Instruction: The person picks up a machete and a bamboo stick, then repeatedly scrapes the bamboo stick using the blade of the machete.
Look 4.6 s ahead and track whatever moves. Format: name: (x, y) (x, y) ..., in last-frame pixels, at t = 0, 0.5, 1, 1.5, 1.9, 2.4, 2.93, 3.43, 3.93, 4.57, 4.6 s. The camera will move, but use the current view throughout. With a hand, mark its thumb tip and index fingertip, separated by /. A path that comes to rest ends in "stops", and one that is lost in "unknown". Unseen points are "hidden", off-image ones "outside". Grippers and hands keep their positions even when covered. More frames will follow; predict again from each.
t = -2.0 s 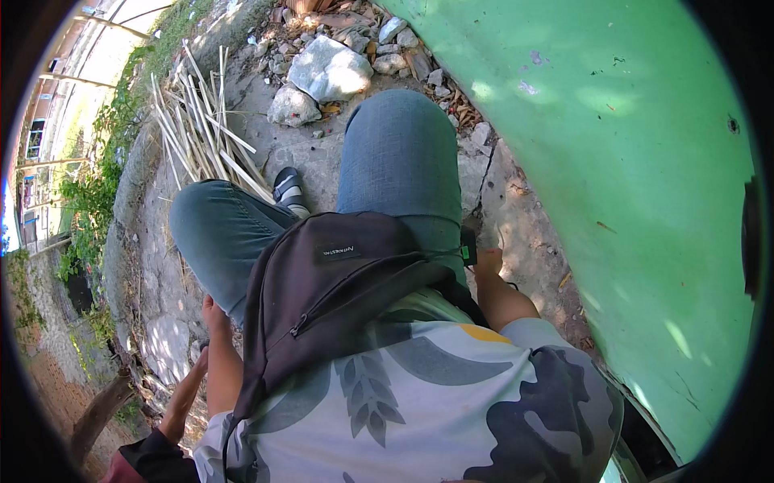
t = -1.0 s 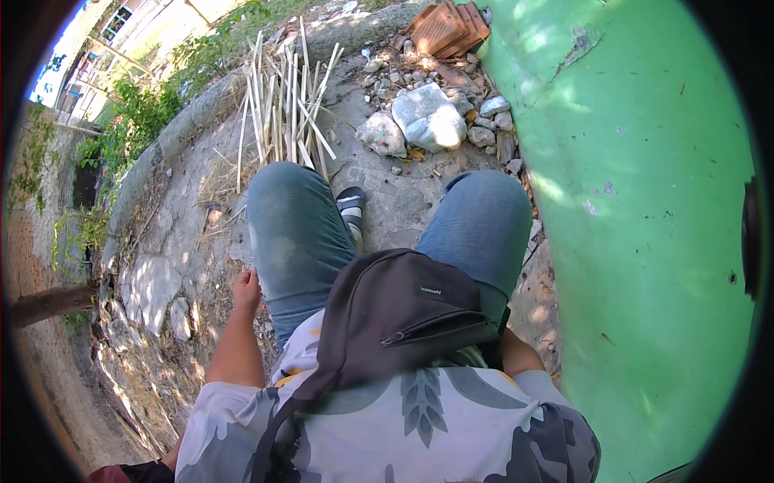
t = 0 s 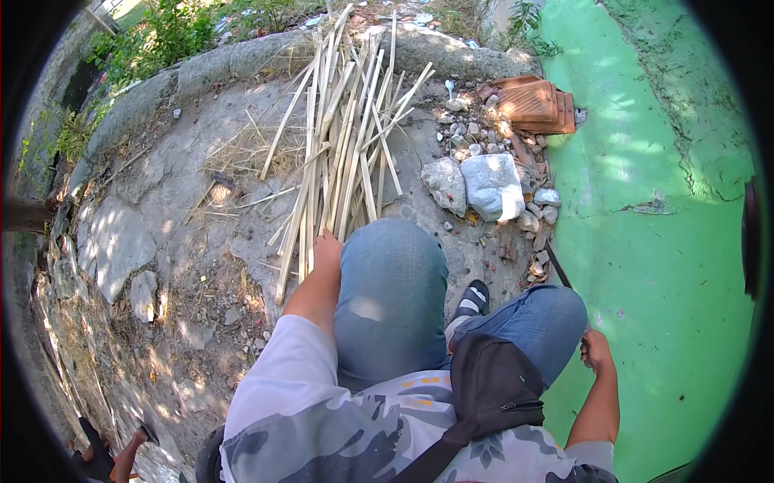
dark-bladed machete: (564, 278) (595, 223) (485, 95) (479, 126) (481, 133) (519, 100) (485, 130) (457, 165) (458, 161) (435, 187) (434, 187)
long thin bamboo stick: hidden (333, 154) (412, 72) (517, 109) (530, 122) (512, 118) (510, 121) (523, 136) (517, 129) stops
left hand: (343, 240)/(325, 232) (310, 242)/(306, 245) (327, 193)/(316, 207) (379, 220)/(356, 228) (386, 222)/(363, 226) (388, 221)/(367, 223) (384, 223)/(364, 224) (397, 224)/(366, 230) stops
right hand: (584, 331)/(584, 342) (605, 271)/(602, 283) (511, 194)/(525, 181) (532, 209)/(545, 201) (530, 204)/(542, 199) (546, 196)/(559, 195) (522, 215)/(540, 203) (512, 223)/(530, 212) (517, 222)/(532, 212) (501, 233)/(519, 216) (495, 236)/(515, 218)

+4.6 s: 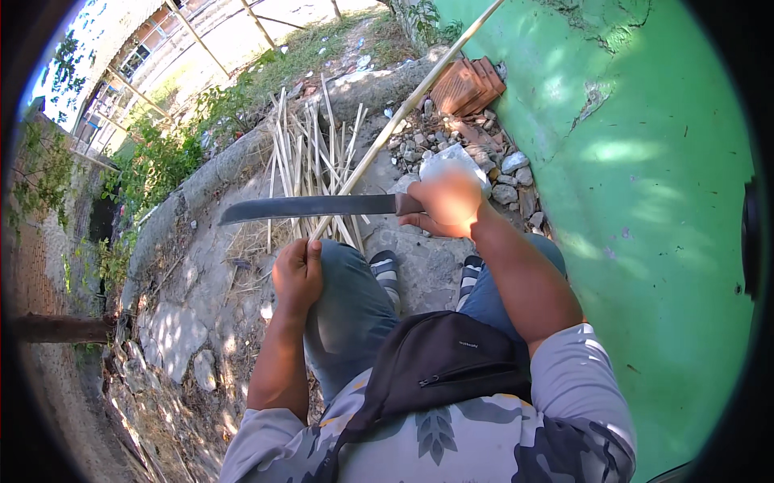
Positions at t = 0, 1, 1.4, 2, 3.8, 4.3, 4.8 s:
dark-bladed machete: (333, 205) (406, 86) (330, 201) (342, 175) (332, 232) (337, 230) (332, 219)
long thin bamboo stick: (385, 133) (398, 133) (394, 136) (380, 137) (391, 230) (402, 224) (403, 213)
right hand: (407, 220)/(420, 197) (442, 160)/(455, 151) (403, 215)/(419, 193) (409, 212)/(424, 193) (406, 234)/(400, 217) (412, 236)/(403, 217) (413, 225)/(410, 209)

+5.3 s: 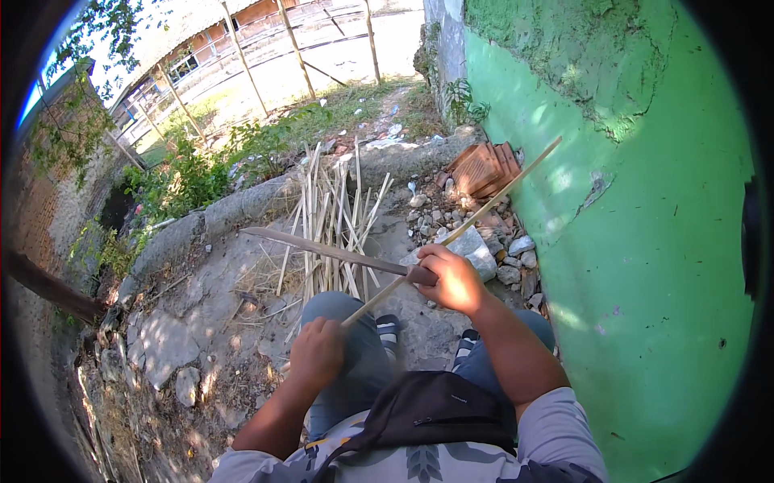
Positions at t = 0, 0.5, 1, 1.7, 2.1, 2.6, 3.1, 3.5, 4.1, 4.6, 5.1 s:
dark-bladed machete: (346, 255) (382, 235) (405, 200) (394, 218) (393, 216) (392, 209) (403, 198) (375, 256) (378, 249) (368, 261) (371, 256)
long thin bamboo stick: (443, 245) (423, 209) (422, 202) (418, 206) (415, 194) (410, 197) (417, 201) (421, 202) (422, 215) (419, 210) (431, 214)
left hand: (343, 334)/(339, 329) (326, 305)/(322, 306) (322, 307)/(319, 304) (323, 303)/(319, 302) (321, 301)/(319, 306) (320, 302)/(318, 309) (323, 303)/(320, 309) (321, 302)/(318, 305) (326, 302)/(320, 311) stops
right hand: (422, 289)/(423, 272) (444, 265)/(450, 256) (459, 249)/(464, 244) (450, 260)/(463, 252) (453, 255)/(462, 247) (454, 254)/(462, 247) (456, 249)/(464, 245) (439, 268)/(445, 263) (444, 270)/(451, 263) (442, 271)/(443, 263) (443, 265)/(451, 261)

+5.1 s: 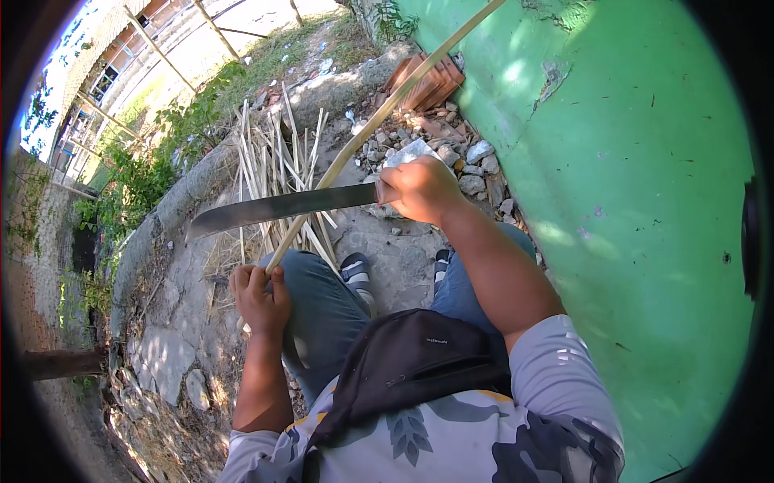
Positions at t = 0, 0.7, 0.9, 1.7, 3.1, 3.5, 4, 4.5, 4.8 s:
dark-bladed machete: (305, 202) (330, 133) (323, 137) (313, 218) (321, 143) (333, 110) (322, 127) (305, 174) (296, 198)
long thin bamboo stick: (360, 138) (346, 130) (340, 136) (353, 149) (336, 147) (338, 146) (323, 148) (301, 150) (322, 148)
right hand: (387, 191)/(394, 184) (406, 178)/(411, 170) (400, 174)/(409, 166) (394, 208)/(393, 197) (399, 181)/(404, 171) (393, 169)/(404, 162) (396, 173)/(402, 161) (390, 190)/(394, 181) (377, 206)/(379, 194)

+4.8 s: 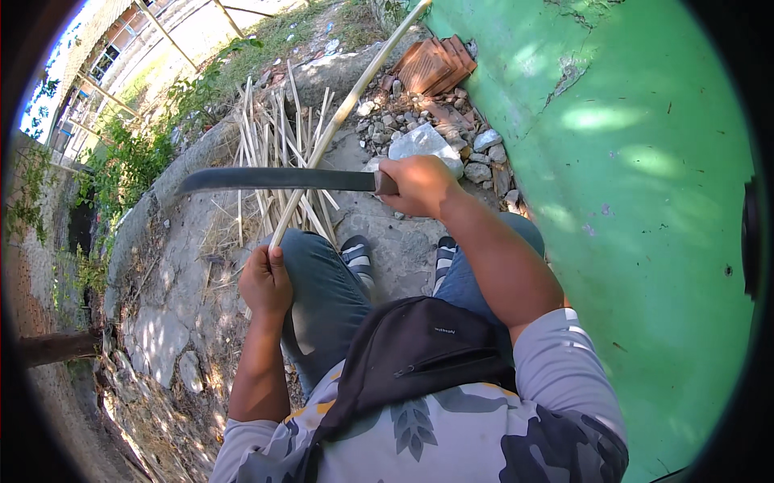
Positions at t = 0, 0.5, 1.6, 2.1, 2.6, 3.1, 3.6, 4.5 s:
dark-bladed machete: (302, 179) (321, 114) (335, 134) (326, 131) (317, 129) (310, 139) (304, 150) (347, 92)
long thin bamboo stick: (331, 128) (332, 129) (356, 124) (353, 122) (342, 122) (315, 124) (357, 124) (357, 125)
right hand: (386, 190)/(389, 178) (393, 164)/(412, 153) (408, 152)/(427, 141) (396, 168)/(411, 152) (389, 166)/(409, 158) (389, 181)/(406, 161) (379, 187)/(400, 174) (406, 147)/(424, 145)

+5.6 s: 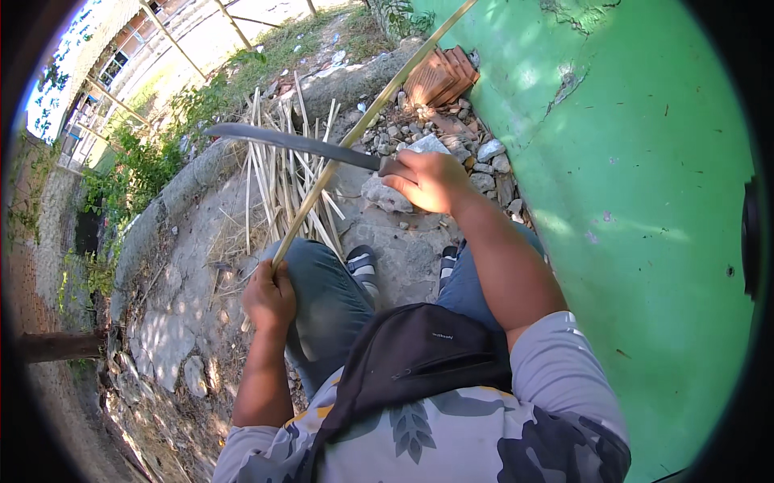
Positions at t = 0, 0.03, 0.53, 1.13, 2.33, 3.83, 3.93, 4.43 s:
dark-bladed machete: (318, 147) (328, 126) (298, 152) (303, 148) (367, 77) (333, 119) (373, 85) (317, 138)
long thin bamboo stick: (353, 135) (349, 136) (320, 133) (327, 134) (355, 131) (317, 156) (329, 158) (321, 155)
left hand: (280, 263)/(275, 264) (280, 263)/(275, 264) (274, 262)/(273, 266) (274, 261)/(274, 264) (277, 262)/(276, 264) (289, 317)/(286, 327) (294, 317)/(288, 326) (286, 305)/(288, 320)
right hand: (387, 185)/(404, 175) (395, 171)/(411, 165) (373, 189)/(392, 171) (379, 185)/(398, 171) (408, 137)/(427, 138) (395, 162)/(415, 158) (411, 138)/(426, 138) (387, 176)/(406, 165)

